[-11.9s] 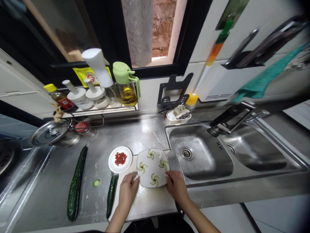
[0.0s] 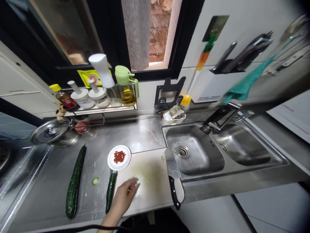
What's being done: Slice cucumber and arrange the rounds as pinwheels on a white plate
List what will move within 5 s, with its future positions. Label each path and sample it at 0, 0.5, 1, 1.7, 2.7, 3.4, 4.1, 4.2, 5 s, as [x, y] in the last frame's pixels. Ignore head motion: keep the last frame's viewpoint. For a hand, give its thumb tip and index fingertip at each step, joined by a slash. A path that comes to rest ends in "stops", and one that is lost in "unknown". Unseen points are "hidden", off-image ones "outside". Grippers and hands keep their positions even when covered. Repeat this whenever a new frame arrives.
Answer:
empty white square plate: hidden hidden [226, 196] [148, 138] stops
short cut cucumber: [110, 191] [110, 191] [110, 191] [110, 191] [110, 191] [113, 184] [120, 185] [136, 184] [148, 182]
black-handled kitchen knife: [172, 179] [172, 179] [172, 179] [172, 179] [172, 179] [172, 179] [172, 173] [172, 174] [164, 181]
left hand: [137, 185]/[137, 182] [136, 184]/[137, 182] [130, 184]/[130, 182] [127, 182]/[128, 181] [128, 184]/[129, 183] [117, 183]/[116, 180] [123, 181]/[120, 176] [137, 182]/[136, 174] [150, 180]/[151, 173]

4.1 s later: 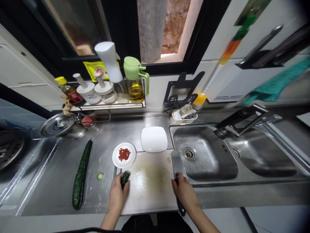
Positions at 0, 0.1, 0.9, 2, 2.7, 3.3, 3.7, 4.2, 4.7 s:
short cut cucumber: [124, 182] [139, 182] [152, 182] [153, 181] [153, 181] [153, 180] [153, 181] [153, 182] [153, 183]
black-handled kitchen knife: [178, 177] [178, 177] [169, 184] [169, 193] [169, 194] [169, 193] [168, 191] [165, 187] [162, 185]
left hand: [127, 181]/[125, 175] [142, 183]/[141, 175] [155, 182]/[156, 175] stops
right hand: [175, 180]/[177, 176] [175, 181]/[178, 176] [178, 194]/[173, 188] [190, 210]/[173, 196] [191, 210]/[173, 196] [188, 204]/[173, 195] [185, 200]/[172, 194] [181, 197]/[169, 192] [176, 194]/[165, 189]

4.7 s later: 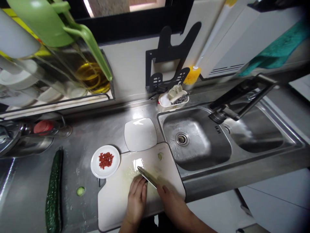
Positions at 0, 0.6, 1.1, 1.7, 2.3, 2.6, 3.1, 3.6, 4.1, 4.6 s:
black-handled kitchen knife: [155, 184] [163, 194] [163, 194] [161, 192] [157, 186] [154, 183] [162, 192] [164, 195] [162, 194] [159, 189]
right hand: [169, 197]/[158, 190] [184, 213]/[167, 199] [184, 211]/[167, 199] [178, 205]/[165, 199] [172, 199]/[160, 193] [168, 196]/[158, 191] [181, 209]/[165, 196] [184, 213]/[167, 201] [181, 207]/[167, 200] [177, 204]/[164, 198]

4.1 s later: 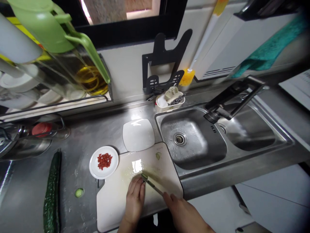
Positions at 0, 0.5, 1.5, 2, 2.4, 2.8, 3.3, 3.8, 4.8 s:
black-handled kitchen knife: [160, 192] [157, 188] [156, 183] [162, 195] [161, 195] [160, 193] [156, 188] [152, 183] [159, 195]
right hand: [178, 204]/[165, 199] [174, 202]/[162, 196] [171, 198]/[159, 190] [181, 210]/[166, 201] [180, 208]/[166, 202] [178, 206]/[165, 200] [173, 201]/[161, 196] [165, 195]/[156, 189] [178, 210]/[165, 204]

